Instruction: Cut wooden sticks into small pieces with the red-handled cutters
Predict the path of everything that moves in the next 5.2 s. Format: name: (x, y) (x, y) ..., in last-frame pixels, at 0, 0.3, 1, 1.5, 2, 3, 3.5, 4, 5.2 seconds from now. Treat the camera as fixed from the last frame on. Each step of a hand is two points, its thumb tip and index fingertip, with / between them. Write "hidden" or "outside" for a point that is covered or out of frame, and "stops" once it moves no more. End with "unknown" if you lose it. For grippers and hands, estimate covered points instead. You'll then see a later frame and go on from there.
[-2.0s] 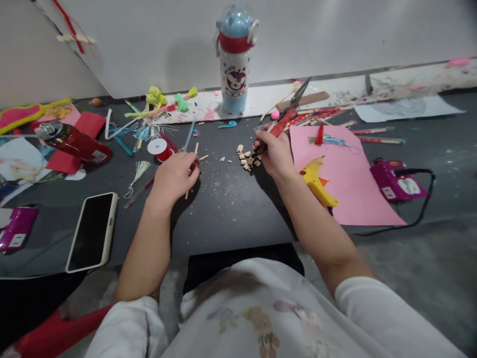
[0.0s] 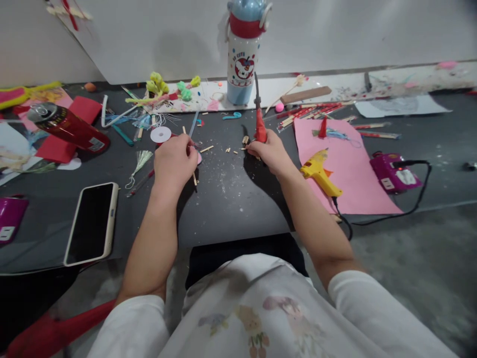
red-handled cutters: (259, 119) (250, 122) (269, 112) (259, 115) (253, 117) (252, 120) (218, 143) (221, 143) (228, 145)
long wooden stick: (190, 157) (185, 160) (187, 158) (196, 145) (200, 153) (229, 181) stops
left hand: (191, 148)/(193, 147) (181, 146)/(182, 146) (188, 147)/(188, 144) (198, 145)/(181, 111) (202, 142)/(179, 118) (222, 164)/(220, 172) (228, 151)/(224, 154) (226, 151)/(222, 155) (224, 148)/(223, 151)
right hand: (249, 145)/(256, 136) (242, 150)/(249, 142) (248, 138)/(261, 133) (244, 143)/(255, 137) (241, 147)/(249, 138) (243, 150)/(249, 141) (226, 169)/(229, 152) (238, 146)/(237, 160) (237, 148)/(239, 153)

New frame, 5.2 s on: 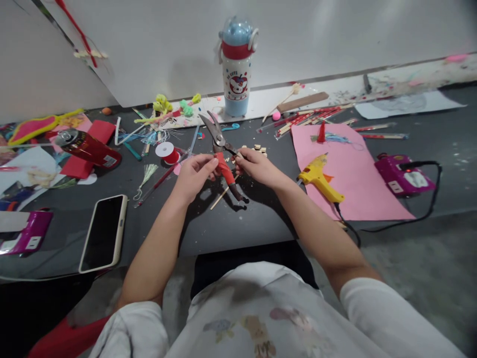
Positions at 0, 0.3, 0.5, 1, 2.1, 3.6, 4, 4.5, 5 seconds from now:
red-handled cutters: (224, 156) (236, 137) (245, 131) (247, 132) (243, 134) (242, 137) (233, 142) (229, 146) (229, 150)
long wooden stick: (224, 192) (224, 192) (224, 192) (224, 192) (224, 192) (221, 169) (208, 163) (206, 165) (204, 164)
left hand: (219, 160)/(220, 162) (220, 161)/(222, 163) (227, 180)/(223, 181) (225, 178)/(222, 180) (198, 136)/(197, 136) (220, 175)/(217, 177) (212, 154)/(216, 157) (214, 155)/(221, 158) (212, 155)/(215, 157)
right hand: (234, 158)/(236, 163) (241, 146)/(239, 151) (246, 139)/(246, 146) (249, 137)/(249, 146) (244, 140)/(243, 144) (245, 142)/(245, 149) (237, 149)/(238, 157) (232, 156)/(240, 157) (229, 171)/(237, 160)

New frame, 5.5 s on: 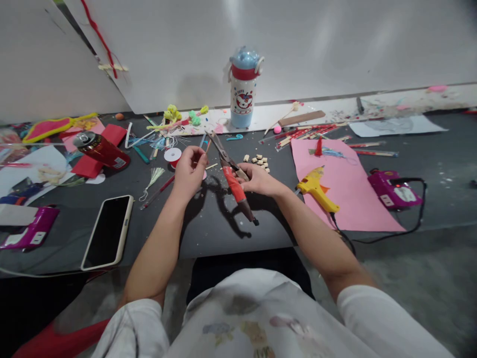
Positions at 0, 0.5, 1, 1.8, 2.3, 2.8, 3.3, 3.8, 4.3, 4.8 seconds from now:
red-handled cutters: (230, 173) (228, 172) (228, 172) (231, 170) (231, 168) (230, 172) (228, 169) (224, 163) stops
long wooden stick: (200, 151) (208, 154) (208, 154) (215, 163) (218, 157) (220, 168) (216, 168) (213, 169) (197, 161) (191, 159)
left hand: (210, 155)/(205, 156) (206, 157)/(205, 156) (208, 156)/(205, 156) (207, 157)/(208, 156) (224, 166)/(211, 160) (233, 174)/(233, 164) (231, 170)/(229, 164) (221, 160)/(223, 163) (202, 154)/(208, 157) (198, 152)/(204, 154)
right hand: (233, 191)/(234, 178) (236, 189)/(234, 178) (238, 167)/(236, 180) (239, 165)/(237, 179) (239, 163)/(239, 177) unknown

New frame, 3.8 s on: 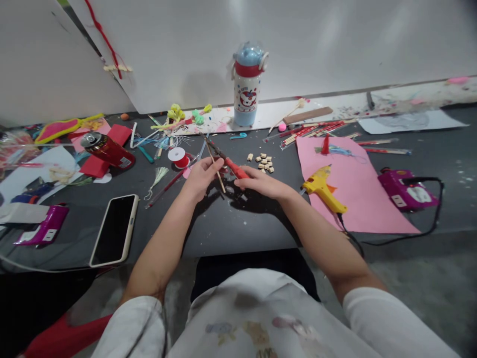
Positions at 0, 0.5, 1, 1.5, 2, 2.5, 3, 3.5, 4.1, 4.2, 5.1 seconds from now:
long wooden stick: (216, 168) (200, 160) (193, 159) (193, 157) (191, 155) (189, 157) (189, 156) (189, 150) (181, 152) (182, 151) (186, 144)
left hand: (224, 159)/(226, 162) (204, 153)/(210, 157) (201, 152)/(207, 153) (198, 151)/(204, 152) (197, 149)/(200, 146) (197, 150)/(199, 145) (196, 150)/(198, 144) (199, 152)/(197, 151) (233, 167)/(234, 164) (234, 167)/(234, 164) (240, 176)/(235, 166)
right hand: (234, 182)/(233, 179) (234, 182)/(234, 176) (233, 187)/(235, 172) (233, 186)/(235, 174) (232, 186)/(234, 175) (233, 186)/(234, 176) (235, 180)/(236, 179) (232, 175)/(233, 171) (227, 182)/(222, 163) (226, 186)/(222, 164) (228, 192)/(226, 183)

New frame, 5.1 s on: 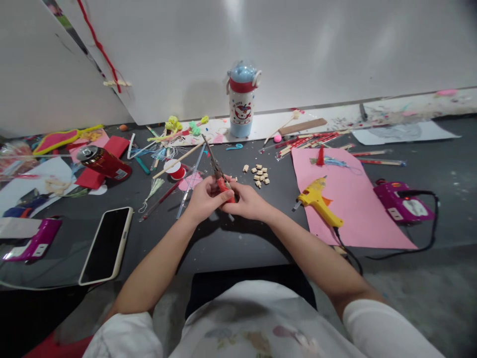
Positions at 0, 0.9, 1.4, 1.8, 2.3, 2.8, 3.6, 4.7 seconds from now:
red-handled cutters: (218, 176) (219, 184) (218, 187) (218, 187) (217, 186) (218, 185) (218, 185) (223, 181)
long wooden stick: (180, 159) (176, 168) (180, 173) (185, 173) (185, 173) (187, 174) (189, 173) (192, 176)
left hand: (234, 192)/(230, 180) (188, 170)/(185, 160) (187, 170)/(190, 168) (189, 171)/(196, 173) (192, 170)/(195, 165) (192, 173)/(200, 175) (194, 174)/(198, 174) (201, 172)/(201, 169)
right hand: (223, 206)/(221, 196) (229, 207)/(234, 196) (230, 211)/(232, 198) (228, 213)/(232, 199) (225, 211)/(233, 201) (227, 213)/(233, 197) (225, 211)/(234, 196) (231, 203)/(233, 181)

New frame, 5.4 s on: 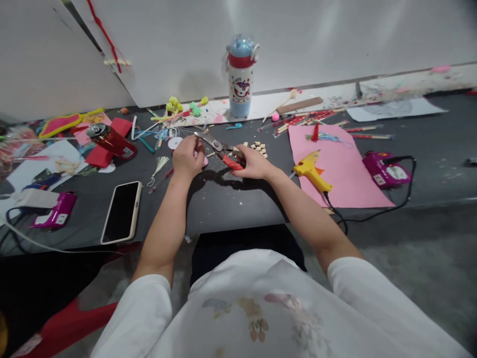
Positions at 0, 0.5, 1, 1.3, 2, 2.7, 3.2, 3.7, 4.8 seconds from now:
long wooden stick: (195, 145) (197, 142) (193, 145) (193, 142) (193, 148) (192, 149) (194, 147) (190, 147) (187, 135)
left hand: (202, 145)/(203, 144) (200, 142)/(203, 140) (199, 141)/(204, 149) (198, 141)/(203, 144) (196, 148)/(204, 152) (199, 145)/(202, 157) (199, 147)/(201, 145) (197, 146)/(202, 151) (235, 159)/(230, 150)
right hand: (231, 173)/(233, 156) (231, 175)/(234, 160) (229, 179)/(236, 164) (227, 177)/(235, 167) (228, 179)/(231, 165) (226, 180)/(234, 170) (225, 178)/(233, 169) (227, 182)/(228, 163) (221, 175)/(220, 169)

